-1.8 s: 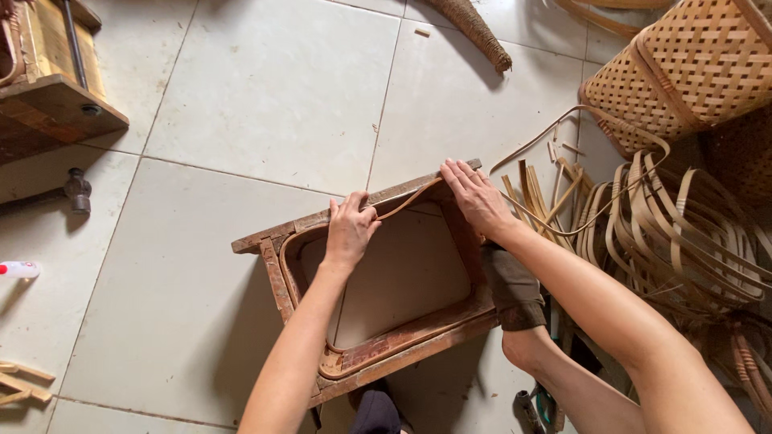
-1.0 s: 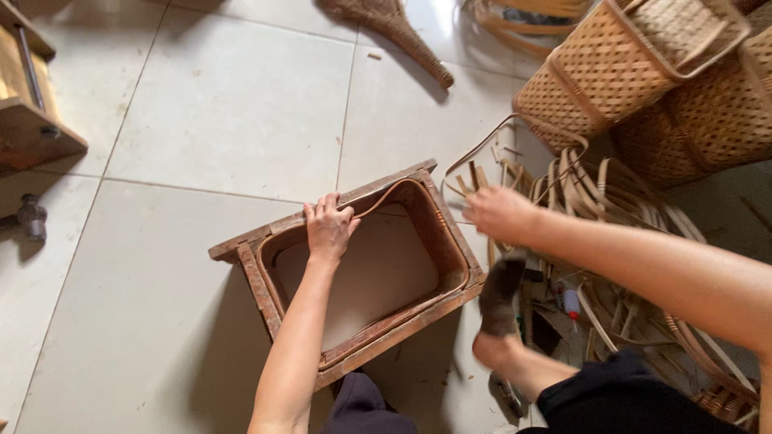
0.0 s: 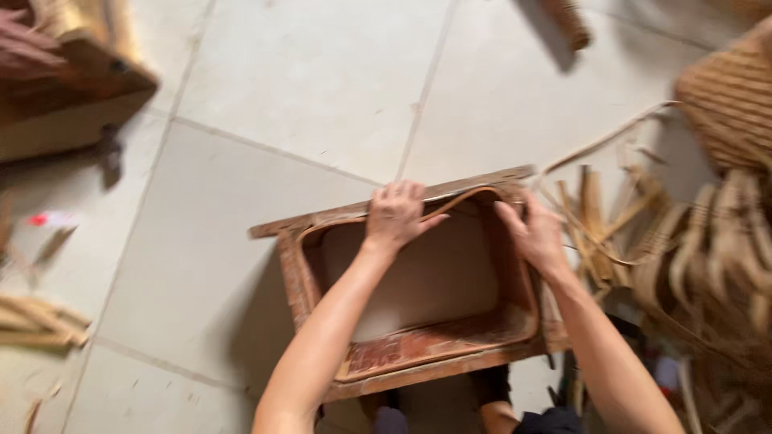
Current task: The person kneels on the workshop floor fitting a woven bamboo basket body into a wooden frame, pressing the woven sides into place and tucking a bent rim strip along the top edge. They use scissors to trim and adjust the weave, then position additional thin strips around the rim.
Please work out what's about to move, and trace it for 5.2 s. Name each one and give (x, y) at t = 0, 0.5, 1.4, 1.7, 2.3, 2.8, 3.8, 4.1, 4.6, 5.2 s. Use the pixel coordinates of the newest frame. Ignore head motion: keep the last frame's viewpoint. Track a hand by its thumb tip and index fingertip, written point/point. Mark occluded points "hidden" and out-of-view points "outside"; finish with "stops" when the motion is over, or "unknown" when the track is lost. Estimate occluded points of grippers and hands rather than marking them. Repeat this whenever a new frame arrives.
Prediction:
woven bamboo band: hidden hidden hidden hidden hidden outside (407, 206) (419, 265) (412, 258) (414, 251)
left hand: (446, 218)/(412, 193) (448, 217)/(413, 190) (442, 379)/(423, 315) (425, 389)/(428, 346) (429, 377)/(429, 342) outside (295, 364)/(332, 347) (362, 408)/(390, 368) (372, 257)/(385, 207) (372, 234)/(378, 211)
right hand: (495, 208)/(513, 185) (407, 364)/(400, 352) (470, 378)/(445, 329) (467, 367)/(447, 342) (376, 207)/(373, 178) (387, 182)/(390, 159) (576, 257)/(612, 224) (456, 197)/(443, 125) (422, 231)/(415, 211) (421, 265)/(415, 215)

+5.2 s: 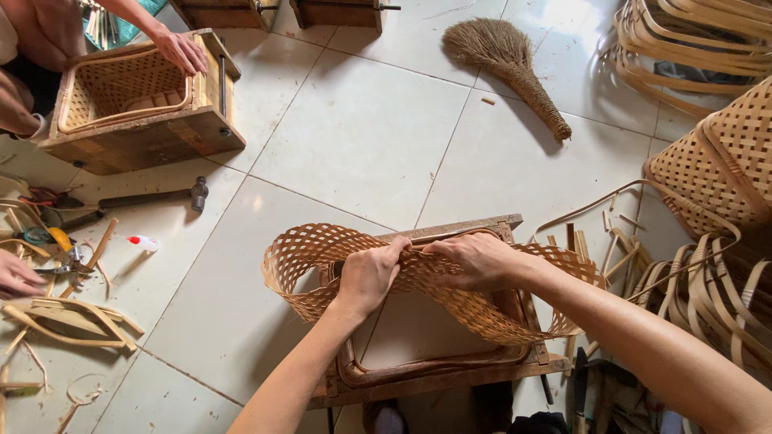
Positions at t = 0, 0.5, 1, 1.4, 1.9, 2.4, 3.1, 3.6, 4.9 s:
woven bamboo band: (428, 280) (417, 248) (405, 317) (437, 316) (428, 316) (427, 313) (424, 316) (421, 317) (428, 324)
left hand: (396, 261)/(402, 243) (257, 283)/(202, 249) (251, 338)/(259, 306) (337, 325)/(331, 292) (361, 302)/(336, 300) (397, 327)/(396, 290) (406, 316)/(410, 307) (411, 315)/(413, 313) (339, 279)/(329, 245)
right hand: (432, 284)/(430, 250) (438, 245)/(424, 241) (420, 307)/(401, 295) (462, 304)/(436, 293) (420, 307)/(417, 306) (418, 309)/(412, 298) (508, 320)/(508, 292) (506, 313)/(498, 289) (421, 287)/(410, 274)

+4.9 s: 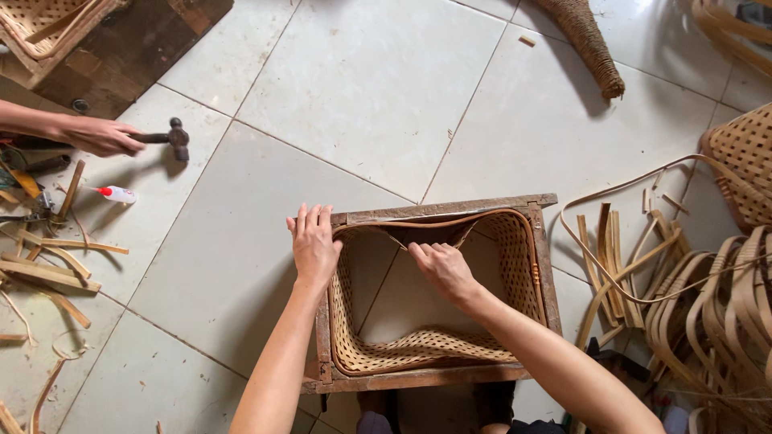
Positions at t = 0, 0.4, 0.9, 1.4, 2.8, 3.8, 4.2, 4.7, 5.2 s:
left hand: (338, 244)/(328, 206) (335, 247)/(330, 211) (357, 252)/(349, 218) (346, 371)/(346, 365) (418, 363)/(428, 336) (454, 333)/(451, 303) (445, 271)/(439, 269) (451, 257)/(445, 246) (447, 258)/(444, 195)

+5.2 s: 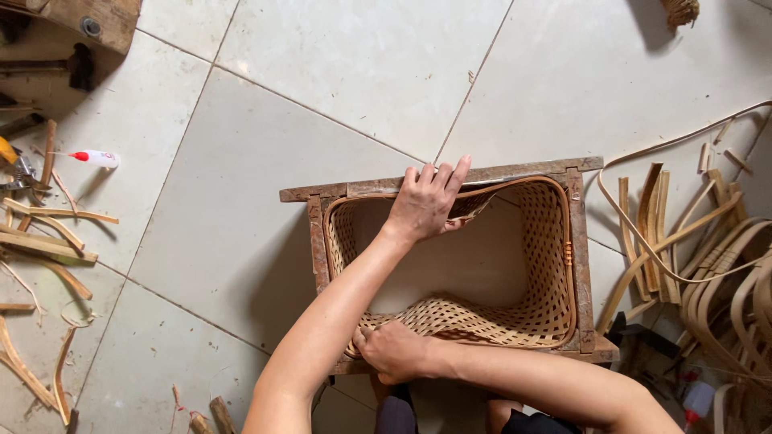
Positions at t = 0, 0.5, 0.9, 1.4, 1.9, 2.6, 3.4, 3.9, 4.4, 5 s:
woven bamboo band: (449, 271) (443, 274) (440, 275) (446, 277) (447, 277) (441, 277) (417, 274) (445, 277) stops
pale bent bamboo hoop: (700, 193) (700, 193) (700, 193) (700, 193) (700, 193) (700, 193) (700, 193) outside (474, 254) (453, 260)
left hand: (463, 224)/(462, 154) (452, 199)/(459, 160) (449, 210)/(458, 165) (442, 183)/(449, 163) (448, 186)/(449, 167) (458, 384)/(458, 320) (433, 380)/(440, 333) (469, 304)/(477, 271) (473, 313)/(476, 305) (455, 320)/(480, 314)
right hand: (384, 376)/(359, 325) (418, 229)/(415, 231) (421, 221)/(422, 223) (467, 196)/(468, 191) (456, 191)/(458, 186) (428, 316)/(416, 297) (601, 218)/(625, 195) outside (586, 200)/(581, 183) (493, 195)/(501, 191)

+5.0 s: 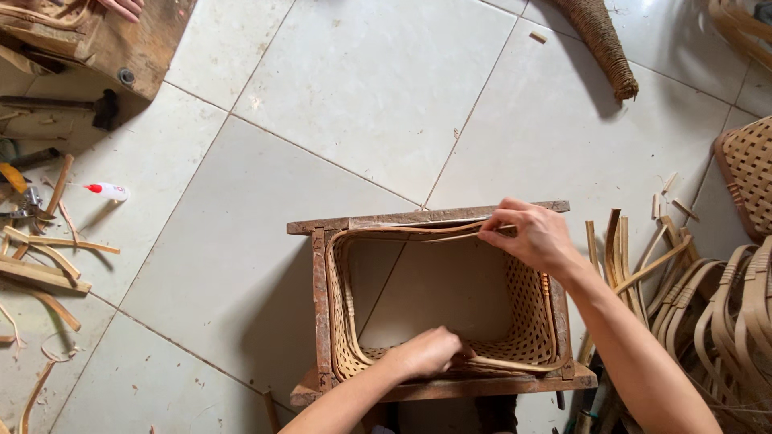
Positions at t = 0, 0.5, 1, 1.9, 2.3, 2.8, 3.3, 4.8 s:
pale bent bamboo hoop: (444, 299) (434, 293) (430, 290) (432, 289) (431, 289) (430, 292) (427, 295) (423, 300)
left hand: (446, 360)/(470, 355) (441, 356)/(449, 350) (438, 343)/(445, 329) (426, 270)/(424, 247) (414, 265)/(415, 254) (414, 258)/(416, 260) (411, 267)/(418, 269) (366, 346)/(356, 343)
right hand: (479, 238)/(486, 235) (517, 241)/(525, 236) (523, 253)/(522, 240) (525, 257)/(517, 241) (554, 308)/(518, 267) (550, 309)/(513, 270) (526, 299)/(518, 277) (443, 320)/(432, 315)

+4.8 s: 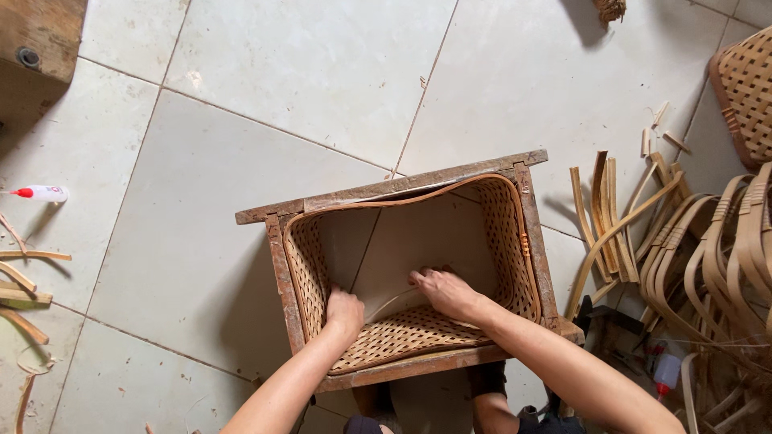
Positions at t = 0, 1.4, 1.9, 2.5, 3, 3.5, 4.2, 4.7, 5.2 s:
green-handled scissors: hidden (584, 419) (584, 419) (577, 425) (586, 429) (560, 375) (542, 361) (542, 356) (537, 356)
left hand: (354, 314)/(344, 312) (425, 351)/(436, 340) (398, 346)/(411, 332) (409, 344)/(417, 328) (429, 334)/(430, 316) (438, 328)/(431, 311) stops
right hand: (428, 282)/(416, 277) (624, 357)/(617, 343) (550, 401)/(564, 388) (541, 430)/(559, 388) (560, 408)/(574, 407) (519, 367)/(532, 330) (509, 364)/(521, 328) (509, 364)/(522, 331) (499, 366)/(515, 329)

